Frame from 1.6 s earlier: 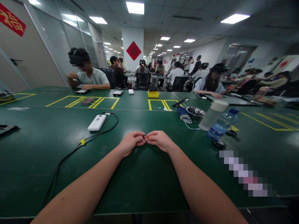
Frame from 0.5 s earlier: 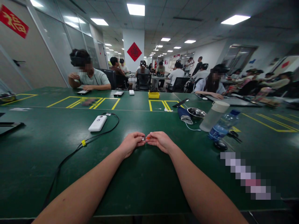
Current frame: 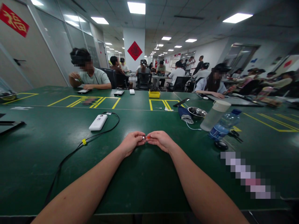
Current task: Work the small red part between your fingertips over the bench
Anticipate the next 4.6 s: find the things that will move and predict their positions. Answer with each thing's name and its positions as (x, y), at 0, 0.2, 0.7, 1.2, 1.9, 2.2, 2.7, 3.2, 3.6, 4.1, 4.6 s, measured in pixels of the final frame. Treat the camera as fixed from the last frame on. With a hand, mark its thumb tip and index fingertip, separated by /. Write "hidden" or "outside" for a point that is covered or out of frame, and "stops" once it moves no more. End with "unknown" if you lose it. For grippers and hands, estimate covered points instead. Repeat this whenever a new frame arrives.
right hand: (150, 136)/(148, 136) (149, 139)/(148, 136) (148, 135)/(147, 137) (149, 136)/(148, 137) (148, 139)/(148, 137) (148, 139)/(148, 137) (154, 128)/(149, 135) (152, 129)/(149, 136) (149, 138)/(148, 137) (148, 137)/(148, 137) (156, 126)/(149, 135)

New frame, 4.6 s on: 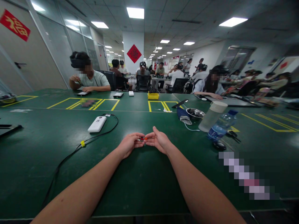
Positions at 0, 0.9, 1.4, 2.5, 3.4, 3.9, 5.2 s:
right hand: (154, 128)/(147, 136) (146, 138)/(145, 138) (145, 140)/(146, 138) (150, 130)/(146, 137) (147, 134)/(146, 138) (152, 129)/(147, 137) (145, 139)/(146, 138)

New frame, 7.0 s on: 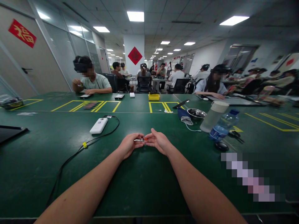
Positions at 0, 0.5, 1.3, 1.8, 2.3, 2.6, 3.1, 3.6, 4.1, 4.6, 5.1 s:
left hand: (140, 135)/(144, 135) (142, 139)/(144, 136) stops
right hand: (152, 129)/(147, 137) (150, 132)/(146, 137) (145, 140)/(146, 139) (153, 129)/(147, 137) (153, 128)/(147, 137) (153, 128)/(147, 137) (153, 128)/(147, 137) (148, 134)/(146, 138) (146, 138)/(145, 138) stops

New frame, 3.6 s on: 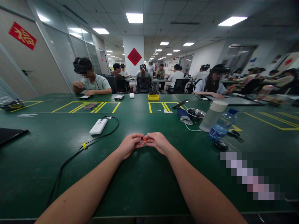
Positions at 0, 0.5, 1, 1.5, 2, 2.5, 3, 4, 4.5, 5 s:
left hand: (142, 140)/(144, 136) (142, 141)/(144, 136) (143, 140)/(144, 136) (142, 139)/(143, 136) (138, 134)/(142, 135) (139, 135)/(142, 135) (140, 136)/(143, 136) (142, 140)/(143, 136) (143, 141)/(144, 137) (140, 139)/(143, 136)
right hand: (147, 134)/(145, 138) (146, 138)/(145, 138) (145, 140)/(145, 138) (144, 140)/(146, 138) (151, 129)/(146, 137) (152, 129)/(146, 137) (151, 129)/(146, 137) (147, 140)/(146, 138) (145, 139)/(145, 138) (151, 129)/(147, 137)

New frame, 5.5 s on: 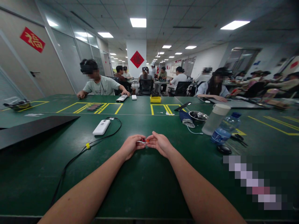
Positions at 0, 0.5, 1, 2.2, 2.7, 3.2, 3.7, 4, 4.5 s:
right hand: (153, 132)/(149, 139) (151, 135)/(148, 139) (151, 135)/(148, 139) (149, 137)/(147, 140) (149, 137)/(148, 140) (149, 137)/(148, 140) (148, 141)/(148, 140) (147, 142)/(148, 140) (150, 134)/(148, 139)

